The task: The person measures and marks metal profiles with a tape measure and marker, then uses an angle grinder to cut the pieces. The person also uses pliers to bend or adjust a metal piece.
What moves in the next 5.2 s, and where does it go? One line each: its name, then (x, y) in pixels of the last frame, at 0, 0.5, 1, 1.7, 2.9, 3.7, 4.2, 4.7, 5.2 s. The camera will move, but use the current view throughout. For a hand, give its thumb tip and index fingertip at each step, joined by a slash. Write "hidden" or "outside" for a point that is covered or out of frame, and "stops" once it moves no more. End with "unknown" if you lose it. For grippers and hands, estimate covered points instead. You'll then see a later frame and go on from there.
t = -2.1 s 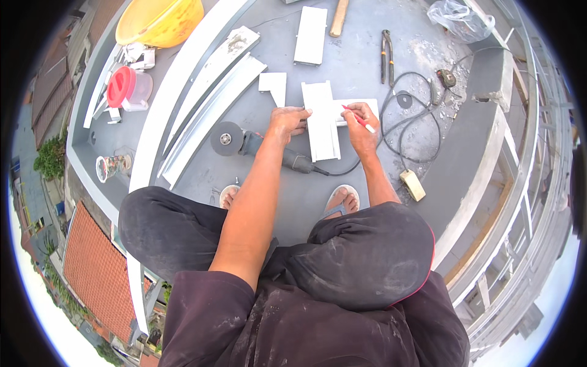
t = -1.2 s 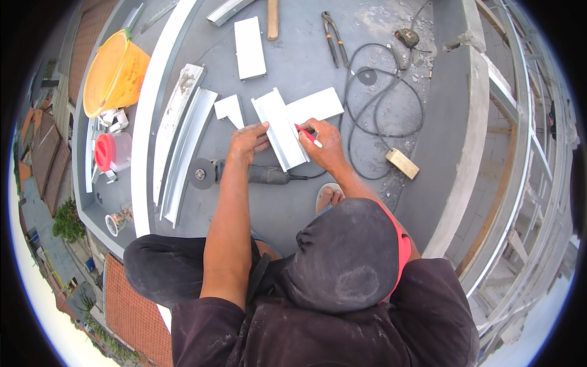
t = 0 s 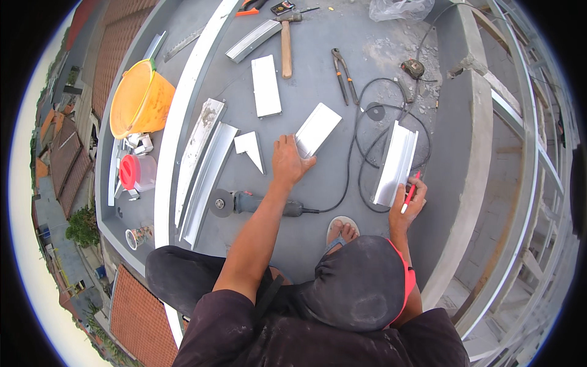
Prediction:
red marker: (410, 194) (384, 216) (380, 196) (339, 145) (394, 173) (384, 207) (378, 207) (385, 208) (409, 215)
short open metal channel: (395, 164) (365, 190) (363, 172) (364, 160) (363, 159) (376, 186) (370, 187) (370, 190) (371, 196)
short white metal box profile: (316, 131) (315, 79) (310, 82) stops
short white metal box profile: (266, 86) (266, 86) (257, 89) (309, 151) (317, 139) (308, 144) stops
left hand: (314, 157)/(295, 135) (322, 95)/(291, 84) (264, 99)/(266, 101) (320, 167)/(298, 140) (300, 164)/(293, 133) (281, 164)/(273, 162) (305, 164)/(284, 138) (253, 141)/(234, 136) (304, 161)/(299, 161)
right hand: (402, 185)/(411, 179) (374, 212)/(381, 204) (373, 192)/(380, 184) (309, 172)/(336, 124) (373, 169)/(395, 157) (367, 208)/(387, 192) (364, 211)/(383, 194) (367, 209)/(385, 193) (401, 210)/(412, 202)

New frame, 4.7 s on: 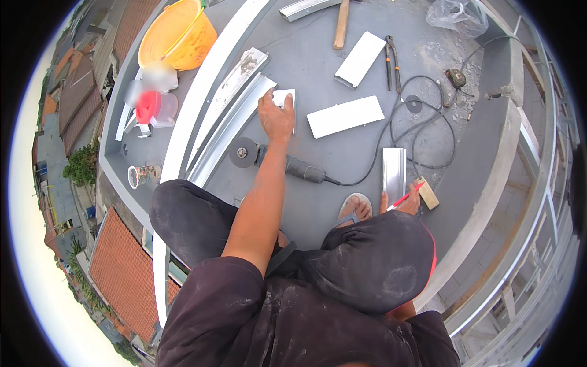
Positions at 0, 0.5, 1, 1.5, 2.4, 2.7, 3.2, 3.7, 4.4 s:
red marker: (405, 197) (425, 210) (402, 230) (461, 90) (439, 95) (362, 122) (397, 98) (397, 97) (352, 120)
green tape measure: (456, 78) (456, 78) (456, 78) (458, 79) (419, 90) (346, 128) (385, 97) (386, 97) (391, 108)
left hand: (293, 98)/(274, 89) (341, 130)/(334, 129) (346, 149)/(338, 148) (324, 124)/(316, 122) (358, 120)/(357, 123) (334, 125)/(328, 130) (307, 115)/(303, 118) stops
right hand: (387, 193)/(408, 183) (419, 203)/(431, 198) (398, 222)/(408, 216) (450, 91)/(463, 82) (425, 102)/(434, 87) (360, 136)/(357, 118) (399, 101)/(392, 90) (398, 102)/(393, 89) (340, 116)/(340, 114)

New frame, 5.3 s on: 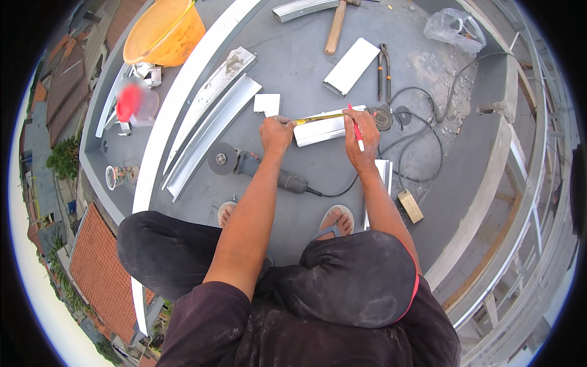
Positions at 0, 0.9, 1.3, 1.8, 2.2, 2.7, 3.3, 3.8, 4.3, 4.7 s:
red marker: (356, 128) (423, 138) (421, 150) (391, 149) (354, 131) (382, 113) (379, 111) (356, 122) stops
short white metal box profile: (329, 127) (339, 125) (336, 113) (331, 126) stops
green tape measure: (381, 118) (413, 136) (411, 147) (383, 149) (346, 137) (376, 113) stops
left hand: (292, 123)/(288, 124) (321, 148)/(313, 120) (315, 127)/(309, 111) (312, 123)/(308, 111) (336, 135)/(331, 128) (289, 123)/(284, 122) stops
right hand: (340, 123)/(344, 111) (408, 149)/(418, 117) (404, 161)/(418, 131) (381, 165)/(385, 131) (349, 154)/(345, 117) (382, 123)/(379, 98) (364, 115)/(378, 95) (348, 125)/(361, 107) stops

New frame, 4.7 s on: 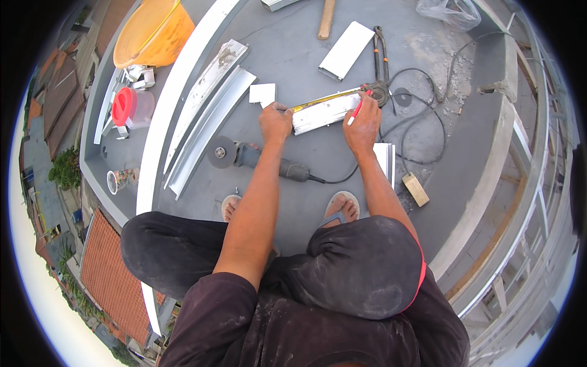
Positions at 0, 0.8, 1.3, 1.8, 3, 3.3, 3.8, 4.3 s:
red marker: (359, 108) (330, 119) (330, 117) (384, 97) (372, 93) (354, 90) (378, 91) (398, 96)
green tape measure: (377, 94) (375, 93) (375, 94) (374, 94) (361, 94) (335, 93) (366, 93) (390, 92)
left hand: (291, 110)/(286, 111) (290, 110)/(284, 110) (290, 108)/(286, 110) (288, 111)/(279, 106) (294, 110)/(292, 97) (321, 95)/(316, 85) (292, 105)/(286, 104) (292, 114)/(285, 118)
right hand: (352, 109)/(362, 91) (321, 116)/(321, 109) (320, 114)/(321, 108) (372, 110)/(384, 81) (370, 111)/(364, 82) (347, 114)/(339, 77) (378, 111)/(369, 80) (400, 104)/(397, 81)

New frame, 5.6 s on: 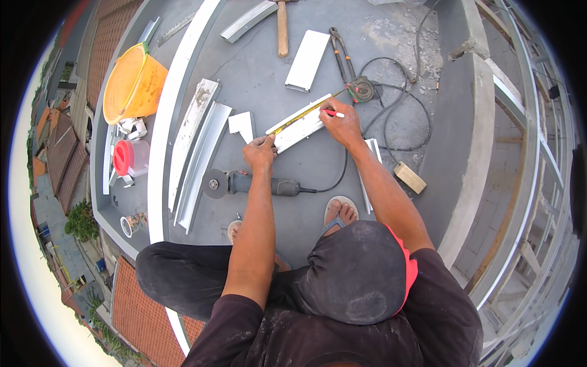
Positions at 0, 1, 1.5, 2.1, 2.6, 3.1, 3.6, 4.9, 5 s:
red marker: (333, 113) (347, 152) (333, 152) (328, 161) (328, 162) (347, 146) (325, 116) (310, 161) (312, 161)
short open metal channel: (370, 174) (333, 132) (315, 130) (312, 132) (310, 131) (310, 133) (314, 135) (285, 145) (284, 146)
left hand: (271, 135)/(270, 138) (302, 144)/(289, 115) (314, 133)/(304, 109) (312, 141)/(304, 116) (312, 142)/(306, 118) (312, 143)/(307, 118) (312, 141)/(307, 116) (275, 138)/(250, 122) (275, 146)/(257, 141)
right hand: (324, 113)/(323, 108) (336, 164)/(352, 131) (315, 167)/(340, 132) (316, 171)/(335, 142) (317, 170)/(336, 143) (328, 139)/(340, 123) (318, 115)/(318, 108) (304, 159)/(310, 147) (305, 159)/(311, 148)

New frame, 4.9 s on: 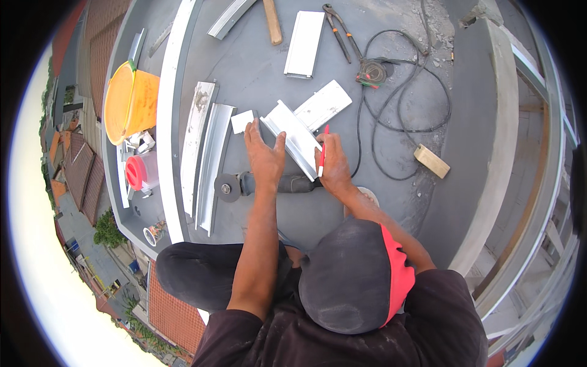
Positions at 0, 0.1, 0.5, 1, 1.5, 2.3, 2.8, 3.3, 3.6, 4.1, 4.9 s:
red marker: (323, 152) (325, 152) (333, 146) (324, 149) (322, 151) (319, 129) (319, 136) (341, 140) (437, 149) (432, 157) (334, 140)
short open metal channel: (293, 139) (293, 139) (302, 136) (292, 138) (290, 141) (295, 141) (298, 139) (307, 134) (405, 112) (401, 119) (299, 129)
short white metal box profile: (316, 111) (316, 111) (319, 112) (316, 111) (314, 112) (317, 109) (317, 109) (317, 109) (318, 109) (330, 136) (308, 117)
left hand: (282, 132)/(254, 118) (284, 139)/(265, 136) (290, 138)/(283, 134) (286, 139)/(281, 137) (280, 142)/(274, 142) (283, 141)/(278, 142) (286, 138)/(282, 139) (276, 128)/(260, 128) (312, 131)/(301, 108) (326, 156)/(303, 130) (266, 133)/(264, 132)
right hand: (316, 151)/(321, 138) (317, 151)/(322, 138) (323, 141)/(324, 133) (318, 145)/(319, 136) (314, 149)/(315, 140) (310, 125)/(312, 119) (313, 136)/(314, 128) (330, 139)/(334, 127) (423, 138)/(431, 128) (419, 145)/(428, 135) (325, 138)/(329, 126)

